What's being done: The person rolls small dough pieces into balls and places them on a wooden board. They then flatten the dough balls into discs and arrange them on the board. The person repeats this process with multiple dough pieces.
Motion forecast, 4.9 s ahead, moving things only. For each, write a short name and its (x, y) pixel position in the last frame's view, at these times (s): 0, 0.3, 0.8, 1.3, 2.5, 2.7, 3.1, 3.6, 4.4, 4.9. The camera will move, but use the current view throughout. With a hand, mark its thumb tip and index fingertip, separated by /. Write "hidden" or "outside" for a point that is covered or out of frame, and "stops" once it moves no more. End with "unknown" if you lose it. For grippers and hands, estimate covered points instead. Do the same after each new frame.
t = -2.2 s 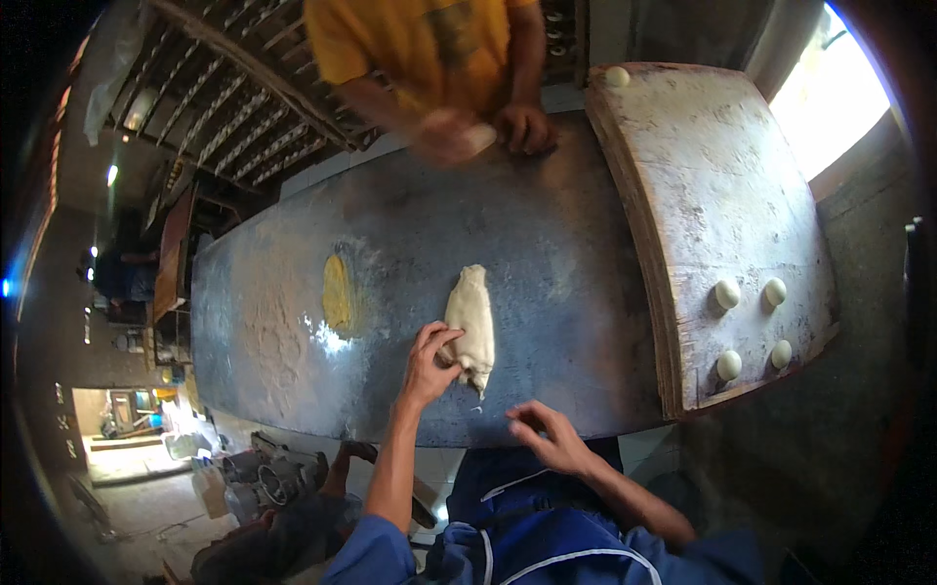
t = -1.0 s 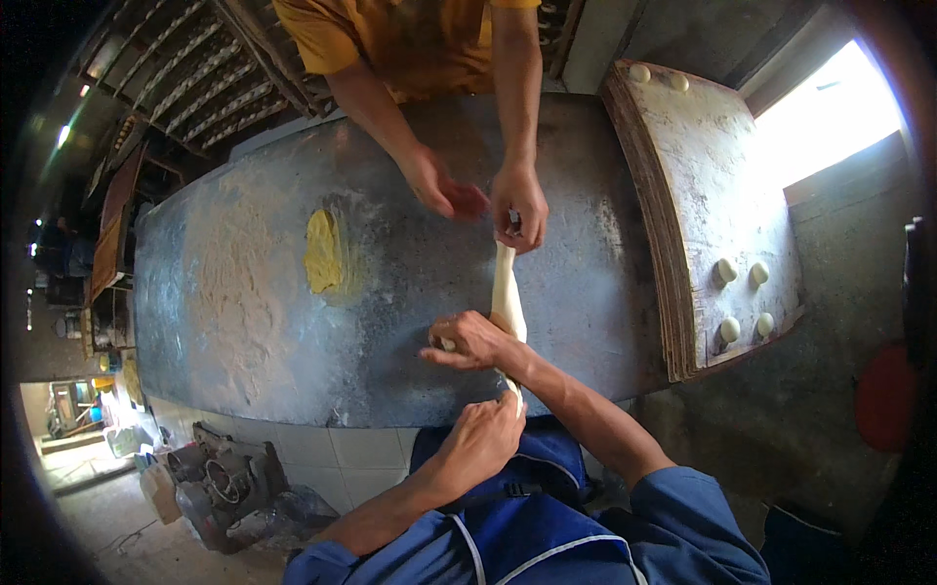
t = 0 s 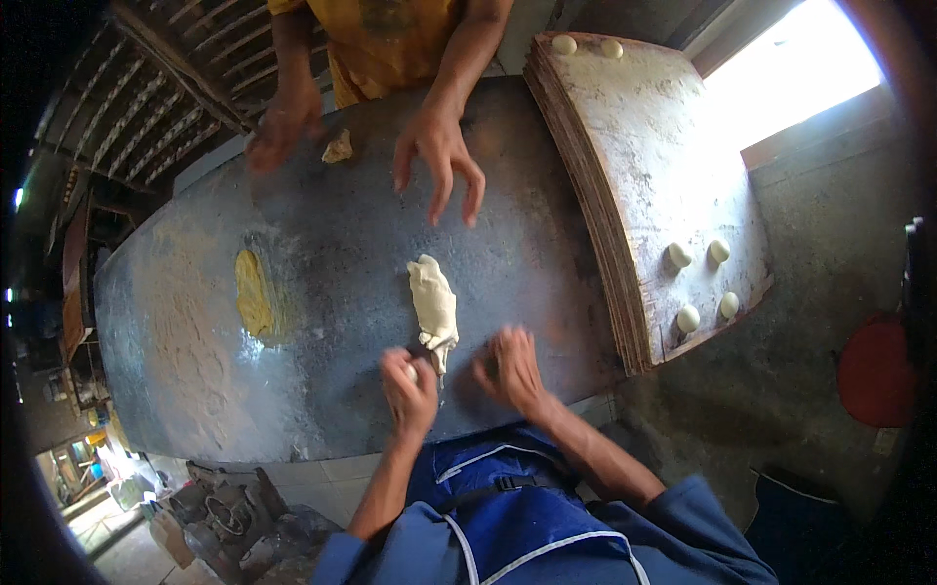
small dough ball: (411, 374) (384, 361) (347, 392) (366, 398) (355, 409) (337, 404) (429, 359) (748, 253) stops
small dough ball: (493, 366) (500, 350) (565, 342) hidden (546, 367) (524, 351) (635, 327) (755, 293) stops
left hand: (426, 359)/(407, 360) (401, 355)/(385, 356) (366, 375)/(352, 378) (378, 404)/(358, 382) (353, 396)/(346, 397) (342, 389)/(331, 391) (441, 381)/(459, 361) (738, 260)/(766, 228) (347, 328)/(307, 306) (379, 431)/(374, 364)
right hand: (480, 360)/(498, 350) (494, 348)/(511, 335) (548, 350)/(558, 345) (439, 480)/(440, 469) (530, 364)/(542, 359) (520, 346)/(527, 343) (552, 385)/(553, 374) (744, 302)/(785, 309) (537, 422)/(449, 420) (367, 357)/(357, 300)

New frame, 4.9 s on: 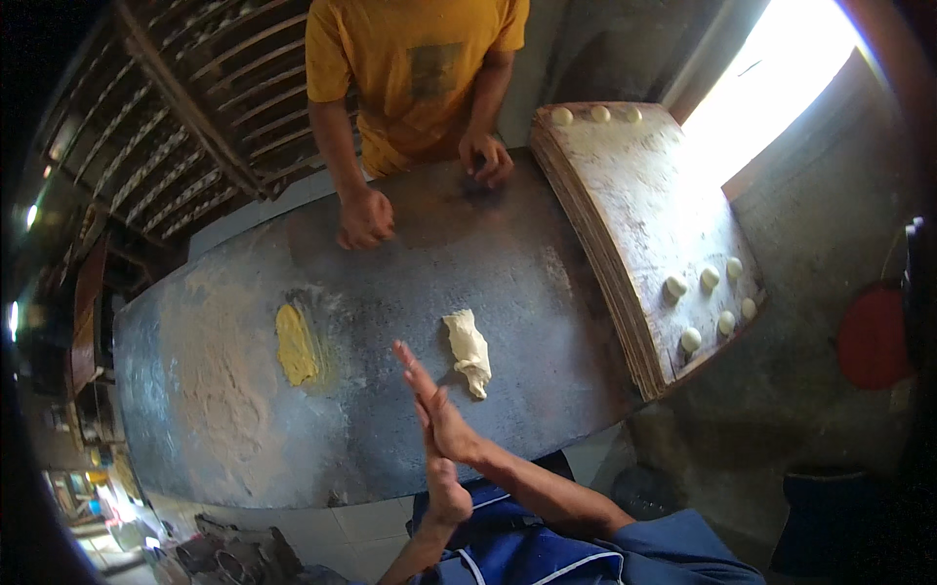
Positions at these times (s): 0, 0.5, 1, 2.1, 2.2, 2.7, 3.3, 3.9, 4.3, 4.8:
small dough ball: hidden hidden hidden (493, 449) (470, 450) (441, 425) (433, 411) (433, 437) (444, 449) (449, 421)
small dough ball: hidden hidden hidden hidden (444, 392) (518, 426) (512, 393) (527, 425) (491, 435) (501, 421)
left hand: (432, 457)/(421, 403) (472, 313)/(475, 313) (484, 398)/(500, 411) (504, 442)/(501, 448) (472, 443)/(475, 451) (451, 425)/(435, 422) (439, 396)/(430, 400) (448, 438)/(434, 426) (460, 444)/(450, 436) (460, 406)/(447, 411)
right hand: (420, 391)/(403, 348) (474, 395)/(476, 363) (513, 399)/(512, 389) (413, 391)/(416, 388) (425, 396)/(421, 390) (501, 435)/(516, 408) (501, 397)/(517, 374) (521, 422)/(518, 415) (477, 464)/(473, 458) (488, 427)/(496, 411)

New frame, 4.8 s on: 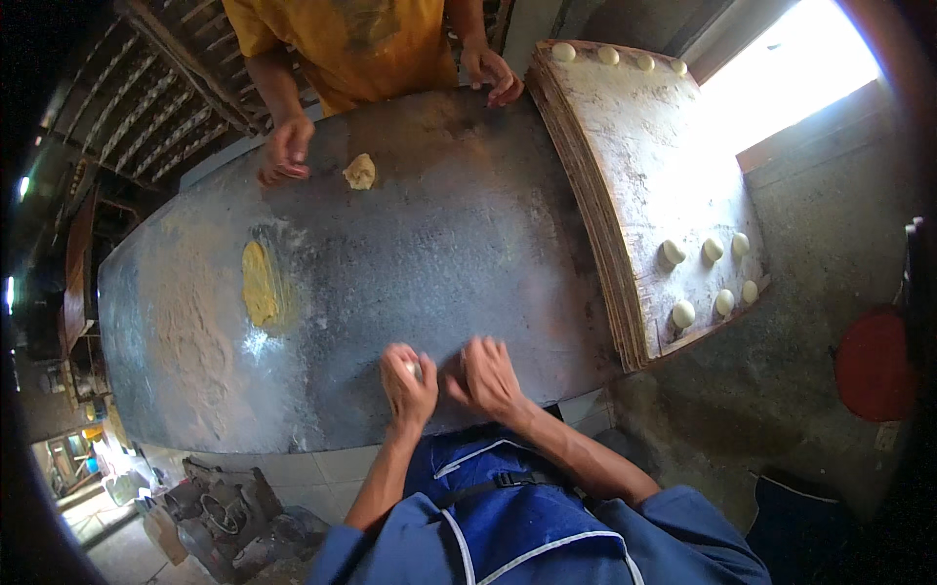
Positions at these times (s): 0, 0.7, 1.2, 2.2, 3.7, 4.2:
small dough ball: (411, 369) (391, 400) (370, 399) (362, 363) (759, 233) (765, 229)
small dough ball: (468, 373) (525, 375) (545, 369) (543, 335) (801, 309) (776, 274)
left hand: (424, 354)/(410, 358) (391, 381)/(382, 381) (386, 401)/(376, 383) (377, 358)/(366, 357) (751, 239)/(773, 210) (564, 333)/(565, 307)
right hand: (455, 378)/(465, 362) (518, 368)/(523, 346) (541, 373)/(543, 358) (528, 329)/(541, 321) (795, 299)/(805, 299) (745, 313)/(750, 315)

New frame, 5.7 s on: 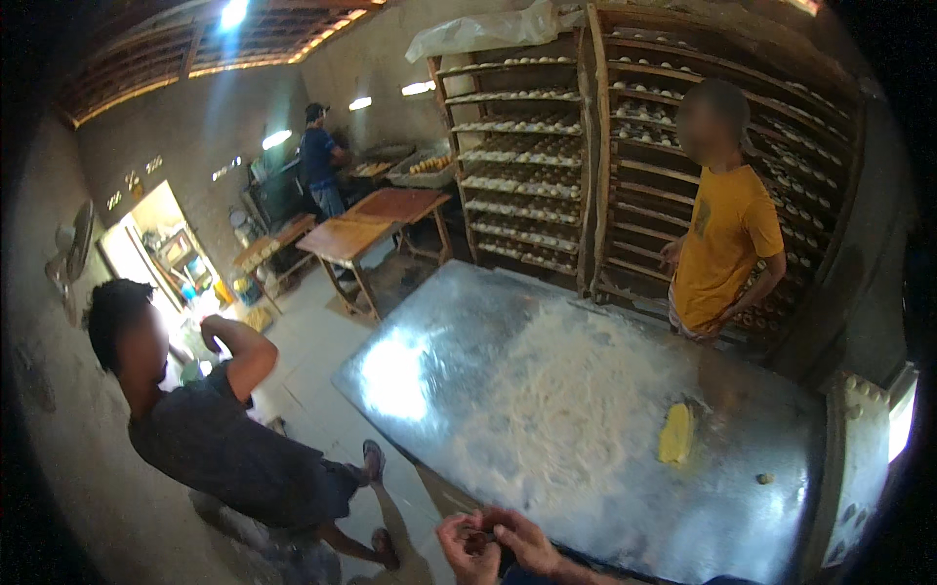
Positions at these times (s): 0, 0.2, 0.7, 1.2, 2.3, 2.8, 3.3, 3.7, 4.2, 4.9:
left hand: (495, 530)/(468, 516) (464, 494)/(440, 468) (457, 438)/(460, 418) (384, 379)/(383, 372) (393, 384)/(392, 379) (392, 383)/(391, 382) (393, 388)/(390, 380) (339, 378)/(336, 366) (320, 351)/(318, 345) (332, 358)/(334, 357)
right hand: (495, 530)/(492, 504) (460, 494)/(456, 473) (514, 421)/(503, 432) (632, 499)/(640, 502) (544, 542)/(549, 549) (524, 554)/(530, 563) (533, 563)/(527, 564) (535, 569)/(541, 568) (647, 543)/(670, 539) (653, 562)/(670, 564)

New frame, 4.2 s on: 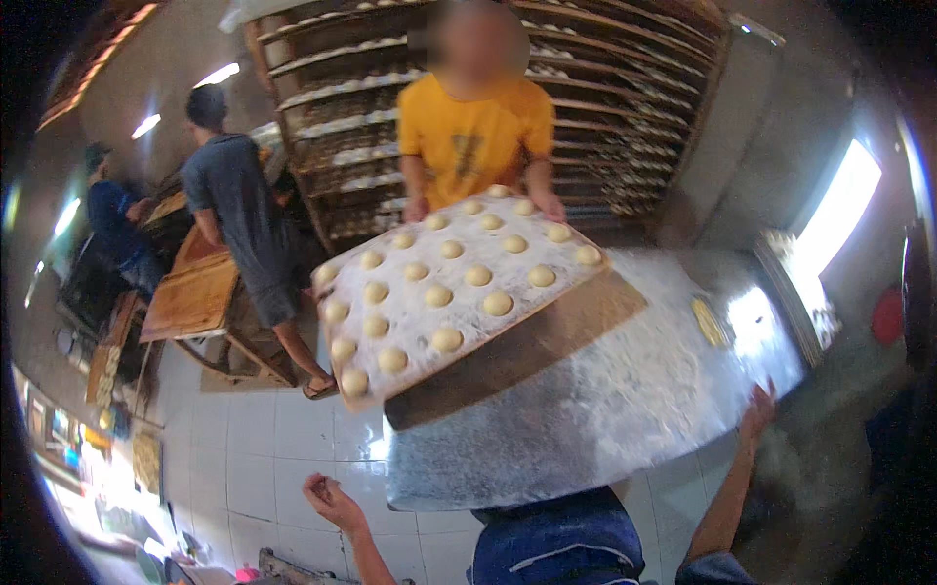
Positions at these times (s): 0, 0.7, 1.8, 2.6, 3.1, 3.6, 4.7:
risen dough round: (343, 348) (343, 348) (343, 348) (641, 380) (645, 377) (615, 423) (525, 465)
risen dough round: (354, 383) (354, 383) (354, 383) (667, 372) (672, 376) (646, 406) (573, 455)
risen dough round: (375, 326) (375, 326) (375, 326) (375, 326) (375, 326) (375, 326) (651, 379)
risen dough round: (392, 360) (392, 360) (392, 360) (392, 360) (392, 360) (392, 360) (686, 371)
left hand: (328, 481)/(318, 475) (378, 484)/(369, 478) (572, 387)/(562, 368) (656, 381)/(644, 370) (653, 399)/(653, 370) (618, 429)/(605, 416) (652, 388)/(646, 375)
right hand: (755, 393)/(764, 380) (747, 405)/(757, 398) (609, 430)/(586, 422) (666, 377)/(670, 360) (664, 399)/(665, 371) (637, 416)/(638, 399) (677, 383)/(681, 366)

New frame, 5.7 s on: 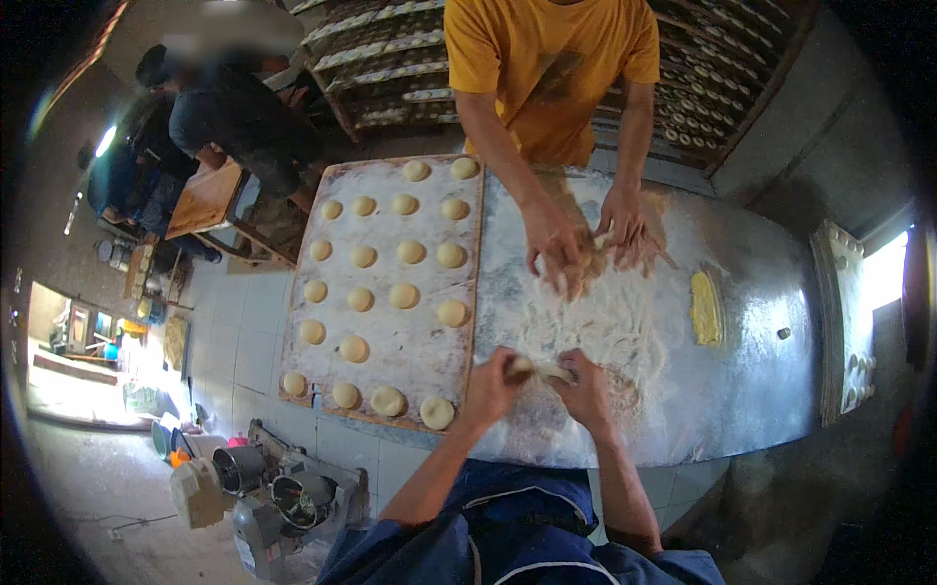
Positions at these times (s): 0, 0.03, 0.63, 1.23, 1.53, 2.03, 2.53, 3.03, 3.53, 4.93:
risen dough round: (521, 364) (496, 363) (394, 358) stops
risen dough round: (553, 371) (536, 370) (440, 364) stops
risen dough round: (346, 393) (346, 393) (355, 400) (553, 343) (555, 344) (529, 357) (353, 396) (342, 395) stops
risen dough round: (353, 348) (353, 348) (358, 351) (617, 348) (614, 353) (571, 343) (369, 352) (353, 349) stops
risen dough round: (294, 383) (294, 383) (294, 383) (294, 383) (294, 383) (294, 383) (294, 383) (314, 387) (550, 345) (291, 384)
risen dough round: (312, 332) (312, 332) (312, 332) (312, 332) (312, 332) (312, 332) (312, 332) (345, 364) (611, 358) (302, 348)
left hand: (516, 378)/(513, 357) (496, 376)/(492, 353) (363, 401)/(349, 389) (559, 347)/(547, 317) (559, 369)/(567, 335) (535, 365)/(525, 350) (342, 394)/(320, 381) (333, 389)/(322, 378) (561, 361)/(561, 332) (400, 314)/(397, 298)
right hand: (548, 376)/(558, 364) (530, 376)/(540, 362) (365, 364)/(369, 339) (609, 346)/(622, 331) (583, 371)/(603, 338) (562, 351)/(577, 333) (359, 341)/(364, 313) (351, 381)/(354, 359) (581, 368)/(605, 338) (455, 320)/(461, 300)

